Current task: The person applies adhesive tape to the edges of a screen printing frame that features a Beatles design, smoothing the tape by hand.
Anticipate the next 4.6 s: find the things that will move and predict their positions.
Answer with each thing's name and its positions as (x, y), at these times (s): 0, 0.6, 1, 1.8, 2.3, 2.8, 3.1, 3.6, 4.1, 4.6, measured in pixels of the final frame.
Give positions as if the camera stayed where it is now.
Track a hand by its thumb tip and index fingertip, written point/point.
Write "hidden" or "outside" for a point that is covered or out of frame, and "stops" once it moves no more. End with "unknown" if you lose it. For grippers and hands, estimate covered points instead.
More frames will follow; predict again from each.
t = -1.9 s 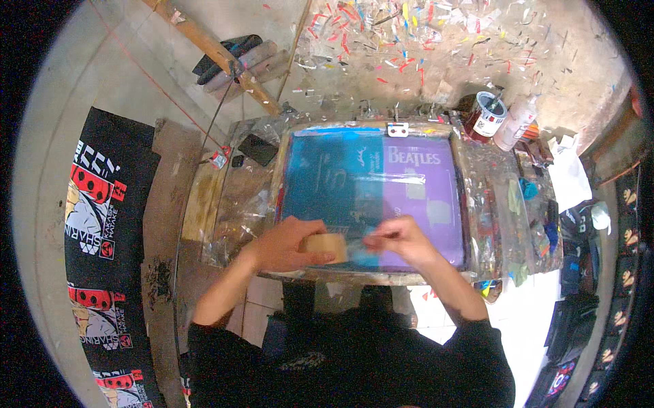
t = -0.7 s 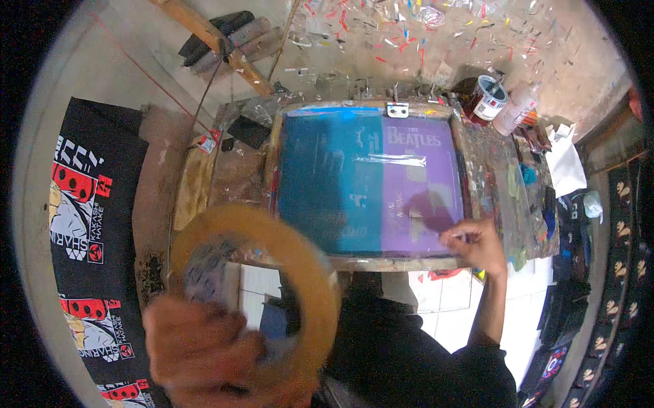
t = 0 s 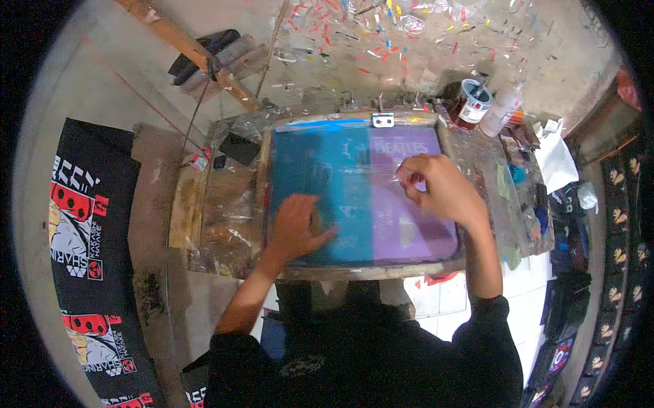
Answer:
strip of clear adhesive tape: (358, 173) (372, 163) (371, 165) (373, 172) stops
left hand: (334, 229)/(321, 198) (341, 172)/(337, 171) (336, 162)/(335, 160) (341, 162)/(340, 164) (342, 167)/(340, 167) (344, 173)/(340, 172) (343, 174)/(339, 173) (341, 174)/(338, 169) (351, 176)/(348, 158) (365, 177)/(365, 170)
right hand: (413, 189)/(406, 181) (406, 160)/(402, 154) (409, 161)/(404, 157) (404, 163)/(403, 164) (407, 166)/(406, 166) (409, 171)/(413, 171) (409, 171)/(417, 171) (409, 175)/(414, 173) (393, 173)/(397, 160) (383, 178)/(381, 167)

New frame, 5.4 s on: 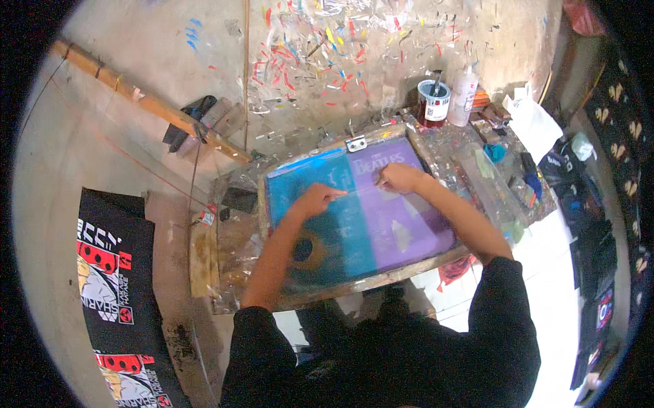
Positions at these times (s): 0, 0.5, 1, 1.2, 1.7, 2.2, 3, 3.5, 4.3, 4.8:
roll of clear brownish packing tape: (304, 250) (304, 250) (304, 250) (304, 250) (304, 250) (304, 250) (304, 250) (304, 250) (293, 265) (305, 271)
left hand: (331, 199)/(344, 193) (356, 201)/(354, 186) (350, 200)/(349, 199) (348, 203)/(347, 201) (340, 201)/(346, 198) (334, 205)/(344, 200) (328, 207)/(329, 202) (341, 227)/(337, 215) (298, 281)/(287, 268) (317, 292)/(309, 278)
right hand: (385, 188)/(379, 186) (365, 201)/(357, 191) (366, 195)/(366, 192) (380, 192)/(380, 189) (386, 190)/(387, 188) (391, 192)/(391, 189) (404, 196)/(399, 182) (392, 211)/(391, 202) (348, 248)/(347, 228) (372, 287)/(373, 252)

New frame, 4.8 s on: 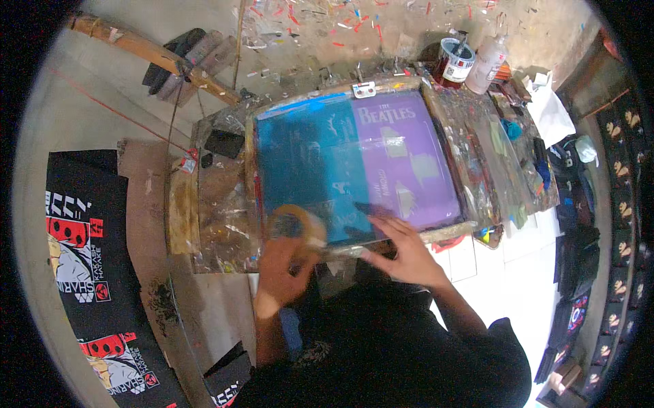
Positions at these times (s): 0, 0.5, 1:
roll of clear brownish packing tape: (295, 233) (342, 249) (344, 249)
left hand: (307, 256)/(299, 240) (350, 284)/(348, 265) (351, 282)/(348, 261)
right hand: (370, 256)/(374, 215) (356, 279)/(367, 231) (362, 271)/(368, 234)

